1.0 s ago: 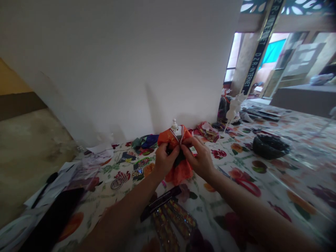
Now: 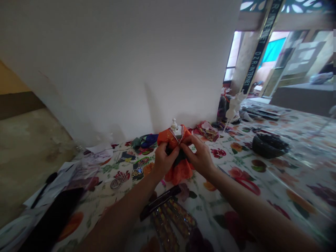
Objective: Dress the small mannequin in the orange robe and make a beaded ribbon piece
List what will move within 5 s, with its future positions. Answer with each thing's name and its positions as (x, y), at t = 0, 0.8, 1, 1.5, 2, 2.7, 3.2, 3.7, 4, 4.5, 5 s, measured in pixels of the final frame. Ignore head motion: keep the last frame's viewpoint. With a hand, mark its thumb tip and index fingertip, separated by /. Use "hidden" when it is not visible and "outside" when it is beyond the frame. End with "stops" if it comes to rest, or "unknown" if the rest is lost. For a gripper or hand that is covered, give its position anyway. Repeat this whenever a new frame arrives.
right hand: (182, 144)/(184, 147) (182, 145)/(183, 147) (183, 147)/(181, 148) (181, 135)/(177, 126) (179, 135)/(175, 127) (170, 138)/(173, 125) (171, 138)/(174, 125) (187, 128)/(182, 129) (186, 129)/(185, 131) (183, 128)/(181, 130) (177, 138)/(178, 126)

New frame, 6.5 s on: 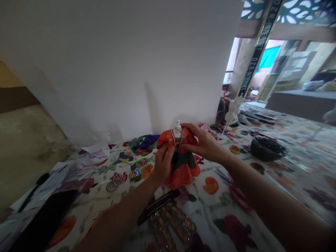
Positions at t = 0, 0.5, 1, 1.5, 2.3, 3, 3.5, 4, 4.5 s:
left hand: (172, 146)/(178, 146) (174, 146)/(178, 148) (174, 144)/(178, 149) (172, 145)/(175, 154) (176, 146)/(177, 152) (175, 148)/(179, 151) (177, 147)/(179, 150) (177, 148)/(177, 153) (178, 149)/(176, 153)

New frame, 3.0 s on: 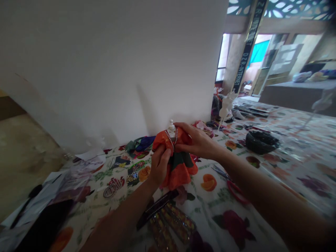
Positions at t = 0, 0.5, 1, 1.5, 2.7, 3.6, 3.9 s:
left hand: (169, 149)/(174, 152) (172, 148)/(174, 150) (172, 149)/(172, 154) (173, 150)/(171, 154) (175, 148)/(171, 149) stops
right hand: (176, 146)/(171, 125) (177, 146)/(171, 125) (178, 146)/(172, 125) (174, 146)/(172, 125) (195, 141)/(189, 130) (161, 203)/(156, 204) (159, 202)/(156, 205)

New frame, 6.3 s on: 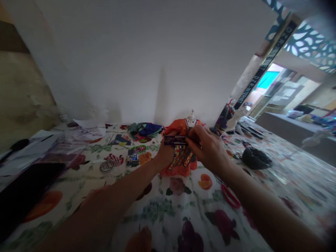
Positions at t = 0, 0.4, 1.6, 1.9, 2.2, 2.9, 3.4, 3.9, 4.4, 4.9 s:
purple belt with beaded gold ribbons: (180, 149) (184, 148) (186, 146) (186, 146) (186, 146) (188, 147) (188, 146) (186, 146) stops
left hand: (183, 134)/(181, 136) (185, 139)/(181, 139) (180, 141)/(179, 140) unknown
right hand: (189, 140)/(192, 140) (191, 137)/(196, 138) (188, 134)/(196, 133) (188, 135)/(195, 133) (187, 135)/(195, 134) (189, 135)/(197, 133) (188, 135)/(196, 133) (189, 135)/(197, 134) (194, 138)/(196, 135) (196, 142)/(195, 141)

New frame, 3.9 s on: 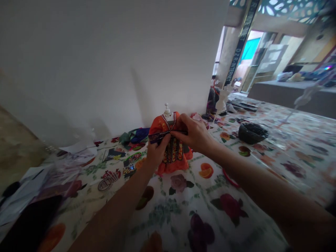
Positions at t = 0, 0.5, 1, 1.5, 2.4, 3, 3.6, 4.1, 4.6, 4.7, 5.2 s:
right hand: (173, 133)/(180, 129) (179, 134)/(180, 131) (184, 137)/(183, 135) (186, 129)/(185, 131) (181, 128)/(181, 130) (180, 126)/(179, 122) (179, 126)/(176, 124) unknown

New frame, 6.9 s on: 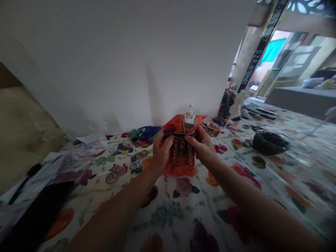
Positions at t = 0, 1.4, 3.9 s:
small white mannequin in orange robe: (183, 140) (180, 143) (232, 193)
purple belt with beaded gold ribbons: (182, 144) (178, 152) hidden
left hand: (174, 136)/(175, 132) (179, 137)/(177, 135) (208, 198)/(235, 203)
right hand: (185, 136)/(187, 126) (183, 144)/(183, 130) outside/(225, 233)

